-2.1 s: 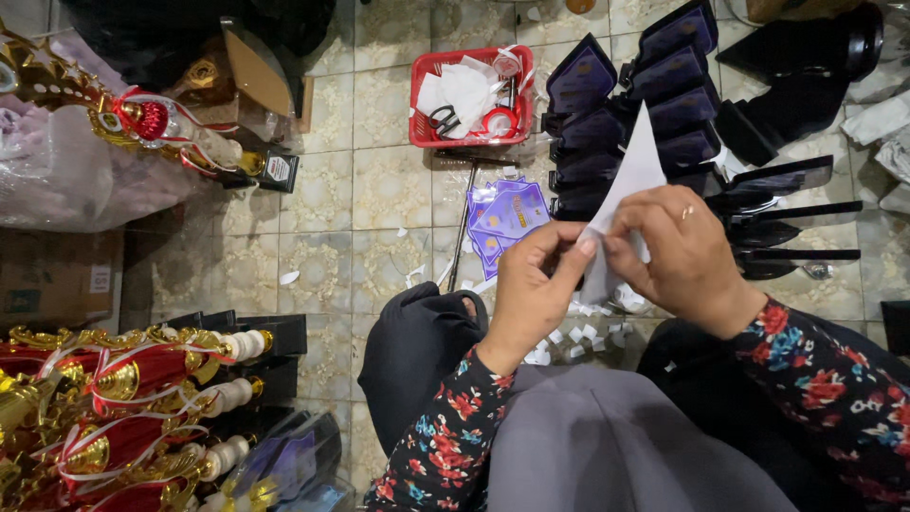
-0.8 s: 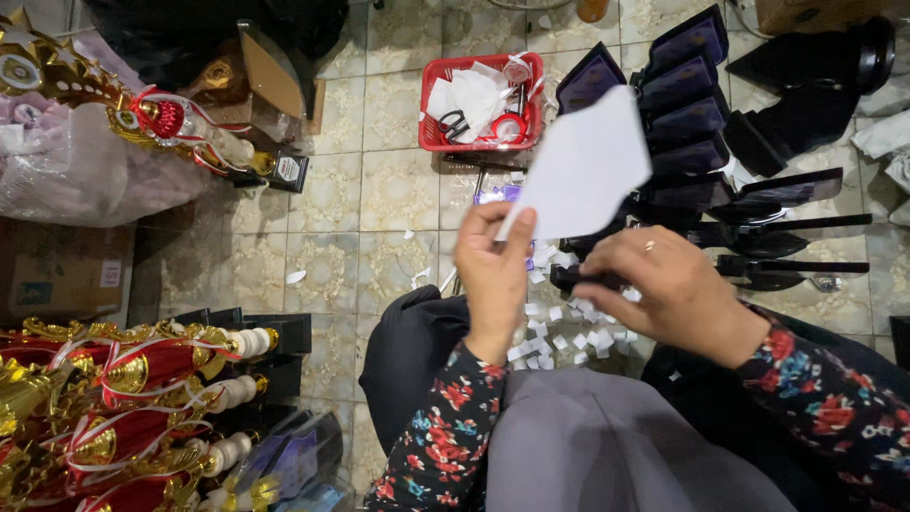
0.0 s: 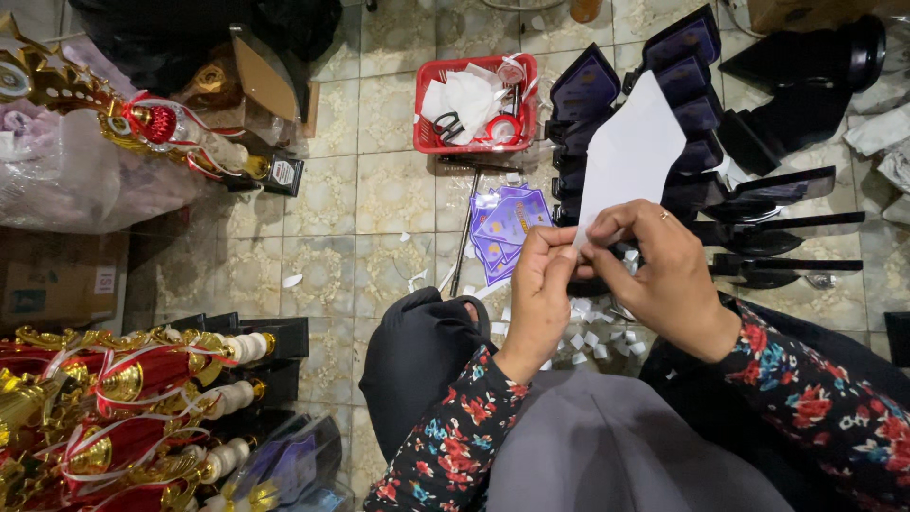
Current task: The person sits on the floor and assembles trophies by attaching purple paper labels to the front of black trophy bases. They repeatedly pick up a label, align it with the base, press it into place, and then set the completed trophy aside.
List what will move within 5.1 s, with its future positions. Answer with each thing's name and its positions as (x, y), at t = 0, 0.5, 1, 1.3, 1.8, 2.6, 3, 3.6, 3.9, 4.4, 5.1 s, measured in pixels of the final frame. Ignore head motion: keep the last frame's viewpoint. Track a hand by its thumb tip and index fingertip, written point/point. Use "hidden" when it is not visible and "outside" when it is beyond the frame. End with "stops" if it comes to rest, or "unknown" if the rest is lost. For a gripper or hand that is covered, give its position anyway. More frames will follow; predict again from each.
purple label with white back: (630, 156) (611, 147) (612, 153) (628, 146) (568, 181) (602, 182) (601, 173) (608, 171) (608, 165) (613, 170) (588, 168)
left hand: (567, 246)/(578, 233) (569, 242)/(580, 227) (571, 247)/(583, 233) (571, 243)/(579, 229) (523, 219)/(526, 202) (563, 227)/(568, 219) (565, 231)/(570, 220) (573, 234)/(581, 224) (575, 230)/(583, 218) (576, 238)/(589, 228) (566, 234)/(571, 216)
right hand: (590, 244)/(602, 236) (594, 227)/(602, 223) (592, 232)/(605, 235) (590, 239)/(601, 228) (575, 283)/(580, 279) (580, 241)/(599, 223) (584, 238)/(603, 223) (592, 239)/(598, 224) (599, 214)/(604, 211) (599, 215)/(607, 220) (585, 228)/(592, 224)

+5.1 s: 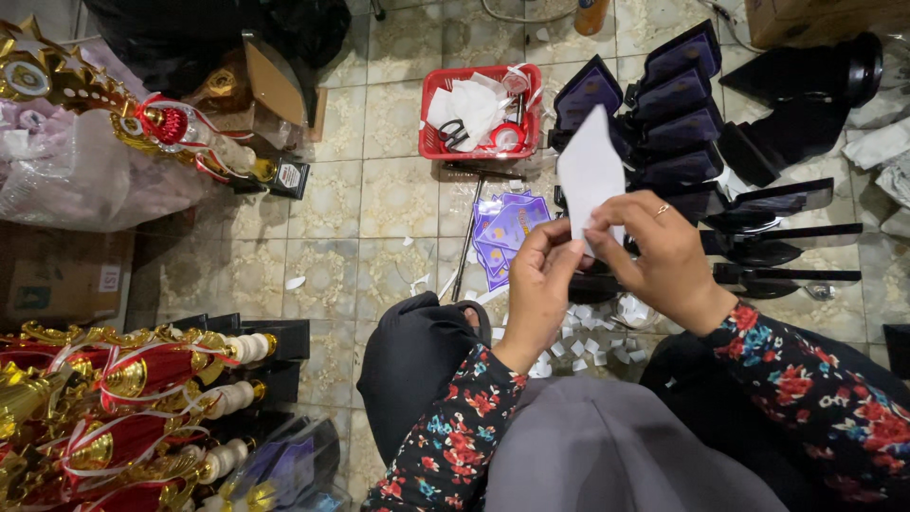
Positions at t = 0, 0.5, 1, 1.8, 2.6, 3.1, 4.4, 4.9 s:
purple label with white back: (591, 174) (542, 187) (563, 193) (602, 174) (587, 163) (599, 158) (593, 182) (610, 179)
left hand: (569, 237)/(575, 221) (489, 204)/(481, 190) (508, 210)/(510, 195) (570, 234)/(573, 228) (568, 236)/(565, 239) (564, 231)/(560, 235) (570, 243)/(569, 242) (566, 237)/(568, 235)
right hand: (588, 232)/(595, 228) (578, 287)/(600, 279) (581, 258)/(592, 248) (586, 238)/(600, 222) (586, 233)/(593, 222) (589, 224)/(598, 216) (591, 225)/(599, 227) (588, 238)/(594, 231)

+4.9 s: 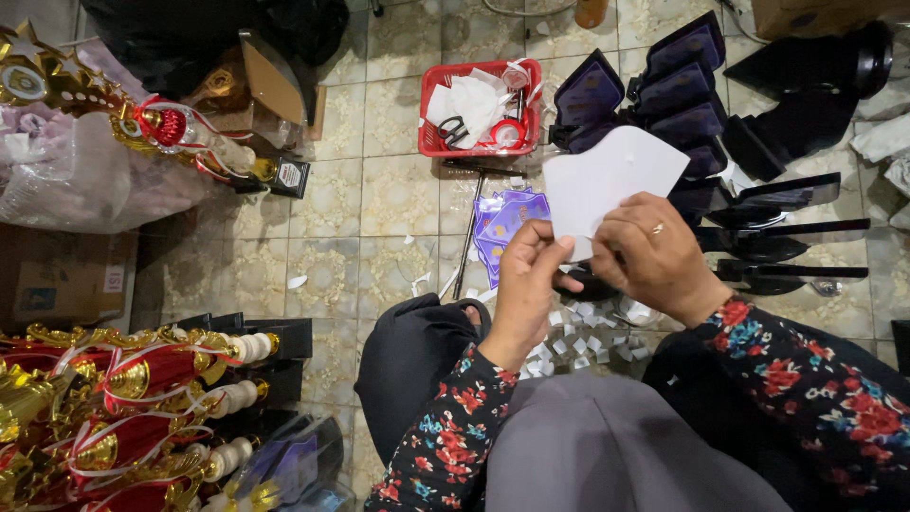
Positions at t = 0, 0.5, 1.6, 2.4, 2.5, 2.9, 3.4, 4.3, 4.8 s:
purple label with white back: (609, 178) (611, 188) (616, 156) (599, 136) (594, 140) (603, 134) (596, 136) (604, 151) (577, 193)
left hand: (564, 236)/(567, 235) (558, 236)/(554, 216) (563, 236)/(563, 226) (569, 230)/(567, 220) (569, 230)/(568, 220) (563, 230)/(562, 219) (564, 230)/(564, 220) (560, 230)/(566, 216) (545, 223)/(554, 206)
right hand: (587, 238)/(593, 231) (575, 248)/(581, 242) (575, 240)/(592, 227) (587, 229)/(592, 218) (586, 230)/(590, 216) (581, 230)/(593, 211) (580, 224)/(586, 217) (582, 225)/(589, 215) (584, 272)/(578, 265)

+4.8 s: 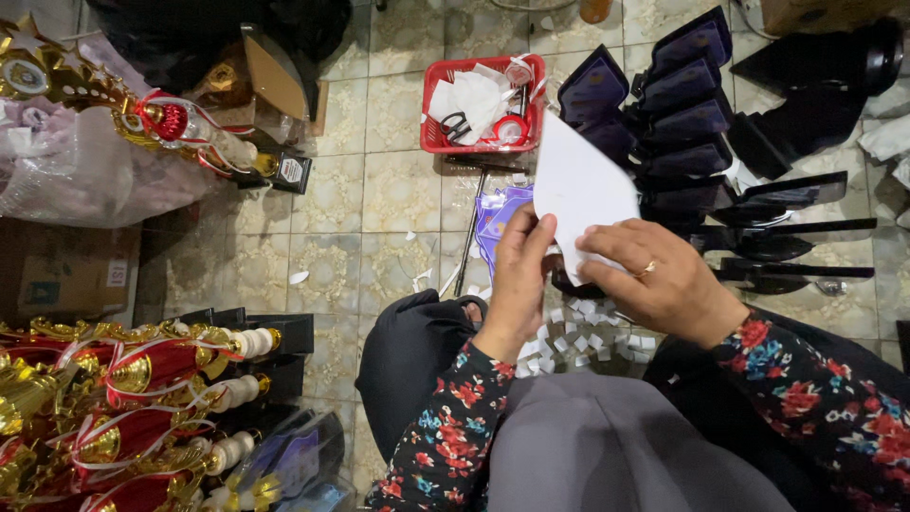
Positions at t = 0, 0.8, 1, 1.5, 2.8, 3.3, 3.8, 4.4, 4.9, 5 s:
purple label with white back: (580, 192) (555, 177) (563, 173) (579, 203) (536, 221) (566, 216) (663, 214) (616, 194) (737, 304) (739, 301)
black trophy base: (796, 127) (796, 127) (796, 127) (796, 127) (797, 135) outside (694, 94) (577, 247) (645, 348) (640, 346)
left hand: (547, 221)/(556, 204) (513, 213)/(503, 190) (544, 224)/(496, 192) (533, 218)/(527, 201) (504, 210)/(460, 177) (525, 217)/(536, 205) (627, 243)/(616, 205) (507, 228)/(538, 207) (584, 322)/(587, 302) (583, 319)/(579, 302)
right hand: (586, 271)/(580, 264) (633, 221)/(631, 200) (632, 230)/(635, 221) (588, 300)/(592, 272) (783, 178)/(787, 165) outside (846, 181)/(813, 161) (670, 376)/(644, 316) (770, 260)/(712, 242) (738, 258)/(709, 264)

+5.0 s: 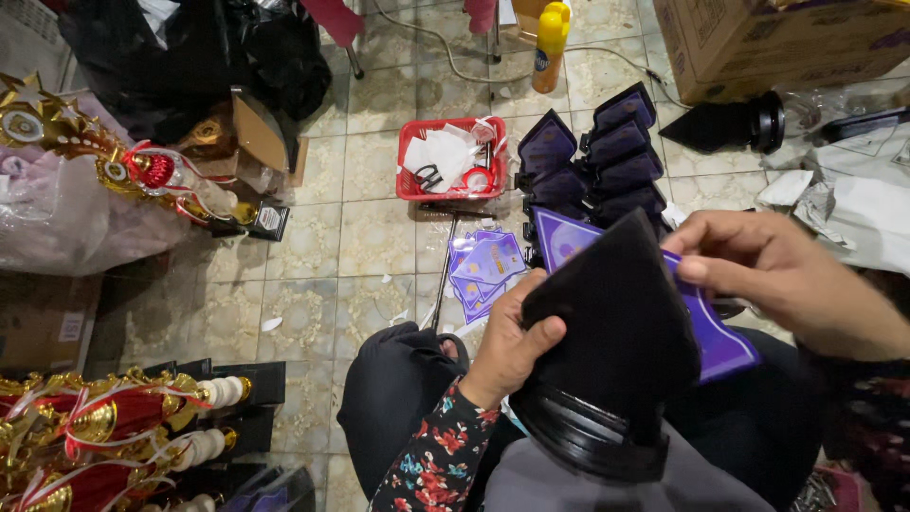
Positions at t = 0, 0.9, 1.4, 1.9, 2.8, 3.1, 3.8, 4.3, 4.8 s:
purple label with white back: (682, 299) (591, 245) (566, 253) (562, 256) (555, 258) (557, 256) (608, 314) (736, 230) (843, 158)
black trophy base: (609, 348) (551, 269) (552, 277) (547, 278) (541, 279) (544, 277) (594, 322) (643, 379) (818, 151)
left hand: (559, 319)/(554, 312) (496, 247)/(504, 232) (502, 247)/(523, 233) (498, 249)/(521, 235) (498, 253)/(515, 244) (500, 253)/(519, 238) (556, 293)/(581, 285) (601, 409)/(656, 379) (623, 331)/(621, 290)
right hand: (678, 265)/(656, 274) (654, 241)/(662, 253) (616, 245)/(619, 253) (611, 250)/(619, 257) (604, 253)/(612, 262) (602, 252)/(622, 261) (626, 265)/(617, 260) (751, 443)/(678, 415) (822, 150)/(829, 101)

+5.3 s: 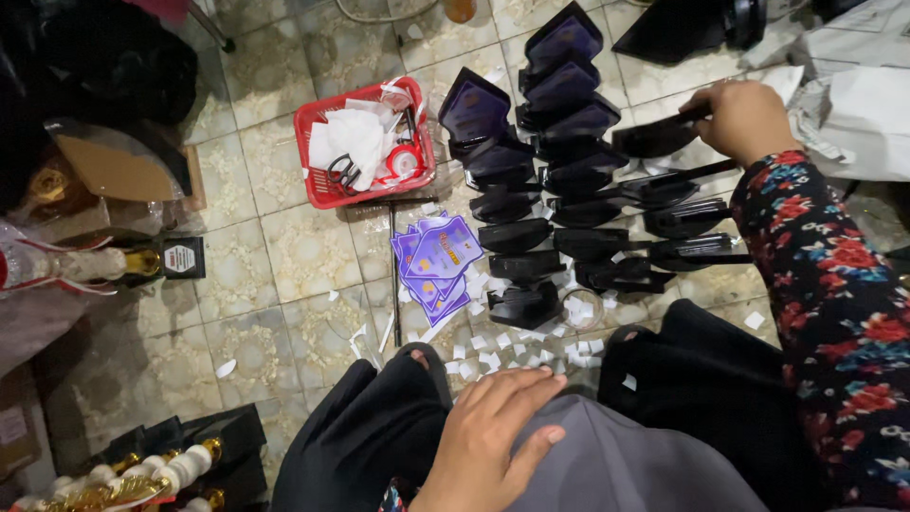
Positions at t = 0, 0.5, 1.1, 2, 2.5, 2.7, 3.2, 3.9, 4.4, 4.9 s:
purple label with white back: (445, 249) (445, 249) (445, 249) (445, 249) (453, 250) (453, 250) (416, 269) (406, 354) (432, 342) (439, 330)
left hand: (560, 427)/(561, 380) (540, 425)/(540, 378) (528, 430)/(529, 383) (492, 452)/(500, 403) (442, 425)/(451, 386) (429, 422)/(446, 385) (391, 419)/(401, 374) (395, 384)/(404, 389) (427, 391)/(365, 339) (429, 381)/(397, 339)
right hand: (698, 121)/(690, 106) (720, 126)/(702, 117) (701, 147)/(710, 102) (417, 250)/(399, 221) (451, 249)/(430, 233) (454, 248)/(435, 234) (422, 260)/(411, 254) (420, 423)/(412, 424) (454, 402)/(438, 387) (453, 388)/(449, 387)

